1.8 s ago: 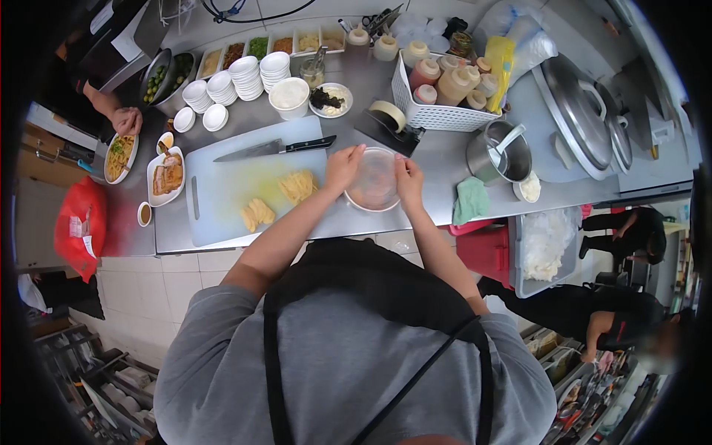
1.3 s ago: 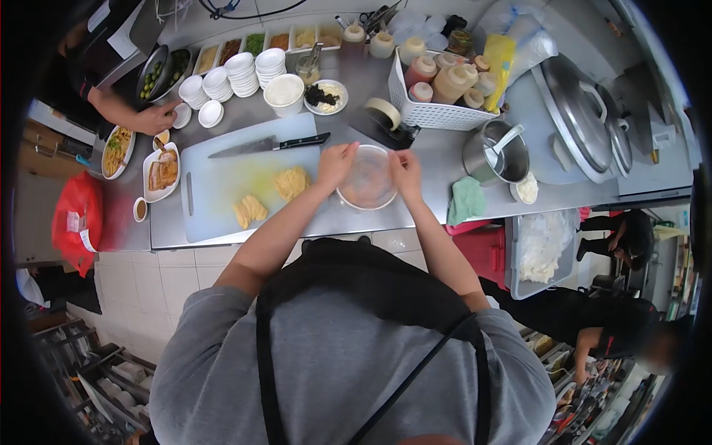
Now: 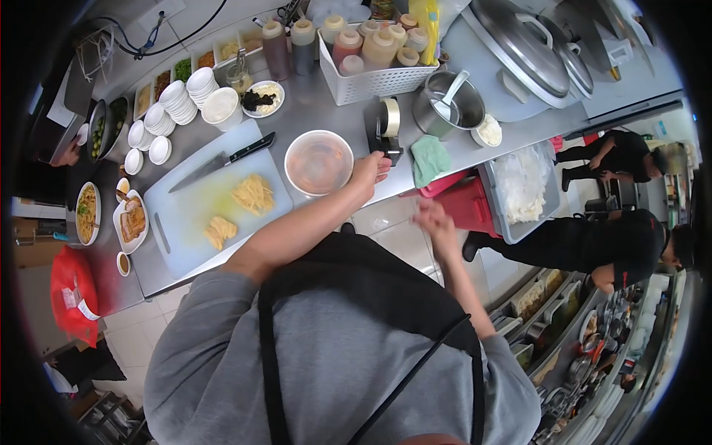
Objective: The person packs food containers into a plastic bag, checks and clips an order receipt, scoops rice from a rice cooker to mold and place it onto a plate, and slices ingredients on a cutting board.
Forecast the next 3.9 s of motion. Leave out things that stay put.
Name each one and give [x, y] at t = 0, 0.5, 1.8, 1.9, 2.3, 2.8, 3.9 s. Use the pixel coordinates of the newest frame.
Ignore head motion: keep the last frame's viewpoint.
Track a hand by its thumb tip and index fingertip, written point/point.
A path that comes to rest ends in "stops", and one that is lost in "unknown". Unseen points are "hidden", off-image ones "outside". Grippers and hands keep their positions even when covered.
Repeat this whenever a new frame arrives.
round white takeout tub with clear lid: [319, 162] [319, 162] [327, 166] [327, 166] [327, 161] [203, 312] [83, 311]
left hand: [384, 152]/[388, 160] [391, 166]/[385, 166] [309, 137]/[310, 145] [302, 133]/[306, 143] [304, 146]/[304, 152] [182, 335]/[182, 313] [72, 322]/[70, 318]
right hand: [417, 216]/[413, 215] [421, 252]/[417, 254] [354, 185]/[356, 171] [362, 175]/[361, 168] [359, 143]/[352, 155] [213, 297]/[211, 285] [78, 305]/[83, 302]

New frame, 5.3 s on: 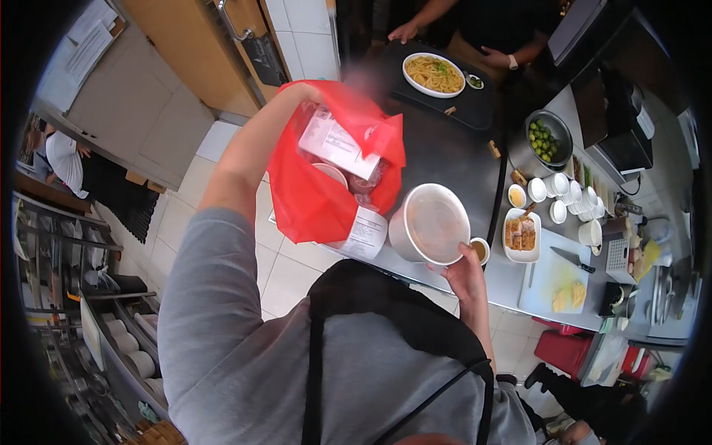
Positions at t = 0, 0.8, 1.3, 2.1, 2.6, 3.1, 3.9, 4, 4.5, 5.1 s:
round white takeout tub with clear lid: [432, 225] [313, 182] [317, 184] [317, 184] [317, 184] [317, 184] [317, 184] [317, 184] [318, 186] [387, 106]
red plastic bag: [332, 165] [337, 172] [337, 188] [337, 188] [337, 188] [337, 188] [337, 188] [337, 188] [341, 179] [394, 109]
white printed receipt: [365, 234] [365, 234] [362, 235] [371, 242] [371, 245] [369, 245] [370, 244] [370, 243] [367, 242] [430, 147]
left hand: [332, 124]/[335, 106] [287, 235]/[288, 232] [349, 256]/[347, 251] [353, 254]/[355, 252] [356, 257]/[358, 255] [351, 257]/[355, 256] [353, 263]/[354, 261] [353, 264]/[354, 262] [285, 217]/[290, 214] [370, 137]/[371, 131]
right hand: [463, 244]/[450, 231] [339, 179]/[337, 173] [368, 244]/[388, 231] [391, 249]/[396, 243] [390, 253]/[395, 247] [387, 252]/[392, 246] [387, 249]/[391, 243] [387, 249]/[391, 243] [408, 249]/[413, 243] [465, 289]/[468, 288]

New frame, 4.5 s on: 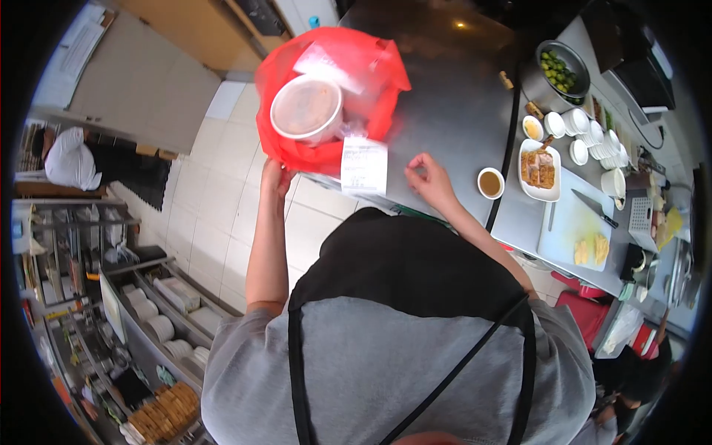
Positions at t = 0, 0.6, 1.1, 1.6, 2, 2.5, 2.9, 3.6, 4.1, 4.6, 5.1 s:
round white takeout tub with clear lid: [307, 109] [381, 31] [403, 3] outside outside outside outside outside outside hidden hidden
red plastic bag: [330, 100] [386, 33] [407, 9] [426, 12] stops
white printed receipt: [364, 166] [432, 71] [447, 32] [463, 35] [463, 35] [463, 35] [463, 35] [463, 35] [463, 35] [463, 35] hidden
white order ticket: hidden hidden hidden hidden hidden [671, 220] [664, 293] [658, 289] [671, 261] hidden hidden
white order ticket: hidden hidden hidden hidden hidden [677, 209] [654, 305] [659, 259] [662, 237] [658, 248] [641, 347]
left hand: [278, 147]/[284, 145] [367, 65]/[368, 59] [392, 31]/[394, 28] [603, 97]/[601, 84] unknown
right hand: [409, 172]/[415, 167] [476, 221]/[479, 221] [489, 297]/[490, 300] [549, 313]/[548, 311] [566, 359]/[580, 359] [621, 333]/[631, 329] [654, 312]/[663, 306] [661, 286]/[662, 279] [673, 259]/[675, 253] unknown

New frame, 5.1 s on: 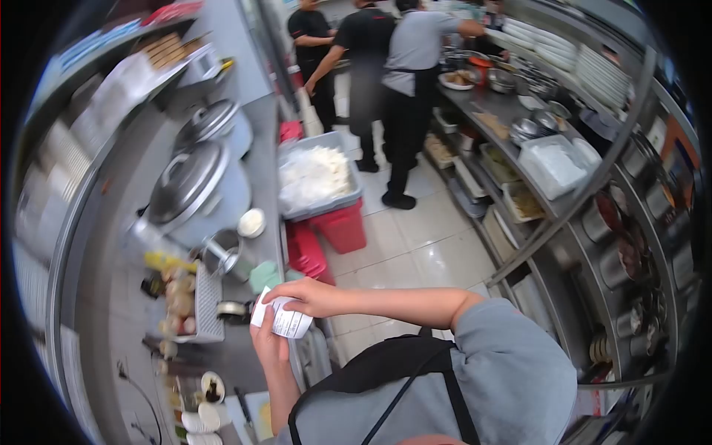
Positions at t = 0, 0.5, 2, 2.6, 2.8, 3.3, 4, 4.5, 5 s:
white order ticket: [283, 316] [481, 136] [606, 43] hidden hidden hidden hidden hidden hidden
large white plate: hidden hidden hidden [583, 38] [557, 28] [442, 100] [315, 302] [265, 357] [254, 354]
left hand: [265, 310]/[265, 298] [389, 210]/[393, 209] [386, 242]/[386, 246] [400, 237]/[399, 241] [397, 243]/[396, 246] [406, 214]/[412, 219] [341, 343]/[333, 342] [294, 375]/[289, 381] [282, 368]/[279, 374]
right hand: [288, 307]/[267, 295] [492, 148]/[486, 134] [600, 61]/[600, 56] [590, 40]/[594, 31] [570, 37]/[575, 31] [464, 101]/[460, 91] [341, 262]/[338, 266] [281, 216]/[275, 218] [243, 232]/[238, 234]

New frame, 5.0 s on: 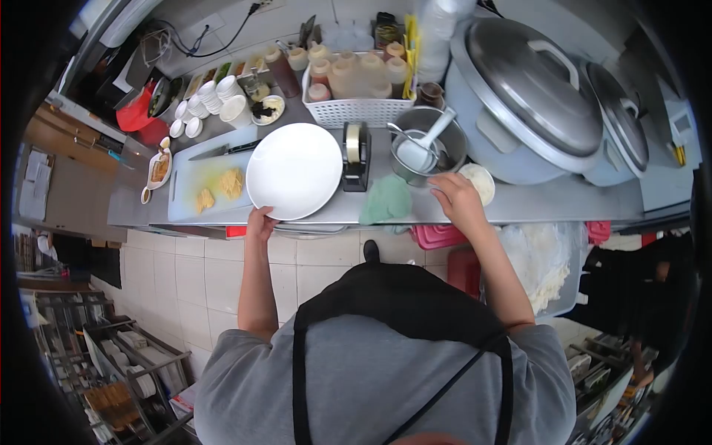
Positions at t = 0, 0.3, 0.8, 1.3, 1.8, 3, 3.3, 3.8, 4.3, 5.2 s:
black tape dispenser: [356, 156] [356, 156] [306, 168] [291, 114] stops
large white plate: [294, 171] [291, 174] [223, 204] [236, 224] [244, 186] [323, 191] [325, 178] stops
green cloth: [387, 199] [387, 199] [387, 199] [387, 199] [362, 138] [502, 222] [528, 198] stops
white rice paddle: [425, 142] [425, 142] [425, 142] [425, 142] [425, 142] [425, 142] [425, 142] [425, 142] [441, 150] [468, 128]
round metal rice mold: hidden hidden hidden hidden hidden hidden hidden hidden [412, 127] [434, 104]
left hand: [269, 208]/[268, 200] [259, 206]/[259, 196] [203, 247]/[200, 236] [214, 264]/[211, 255] [216, 225]/[214, 212] [303, 231]/[302, 223] [302, 219]/[301, 215] [334, 159]/[333, 153] [402, 121]/[407, 117] [421, 105]/[427, 95]
right hand: [436, 196]/[434, 186] [363, 185]/[366, 171] [313, 196]/[316, 180] [305, 149]/[306, 136] [357, 147]/[353, 138] [520, 228]/[513, 222] [504, 207]/[500, 197] [418, 144]/[414, 130] [436, 148]/[435, 145] [471, 143]/[465, 136]

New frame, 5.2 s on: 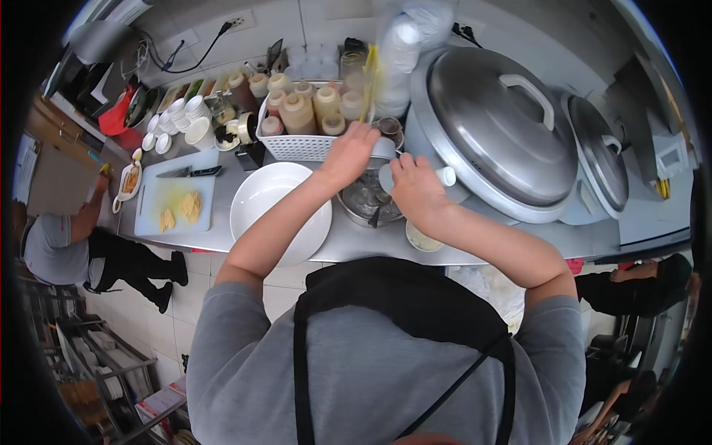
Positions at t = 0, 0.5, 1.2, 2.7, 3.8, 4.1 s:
white rice paddle: [414, 177] [519, 69] [597, 82] [525, 137] [504, 81] [500, 107]
round metal rice mold: [380, 148] [377, 169] [364, 178] [373, 170] [378, 168] [381, 164]
large steel rice cooker lid: [503, 125] [502, 125] [581, 124] [594, 134] stops
left hand: [366, 149]/[374, 138] [352, 169]/[365, 150] [341, 174]/[346, 154] [353, 167]/[356, 148] [356, 165]/[363, 145] [360, 164]/[369, 144]
right hand: [414, 194]/[410, 185] [542, 91]/[543, 88] [601, 97]/[601, 97] [517, 151]/[516, 151] [504, 88]/[503, 88] [485, 122]/[487, 122]

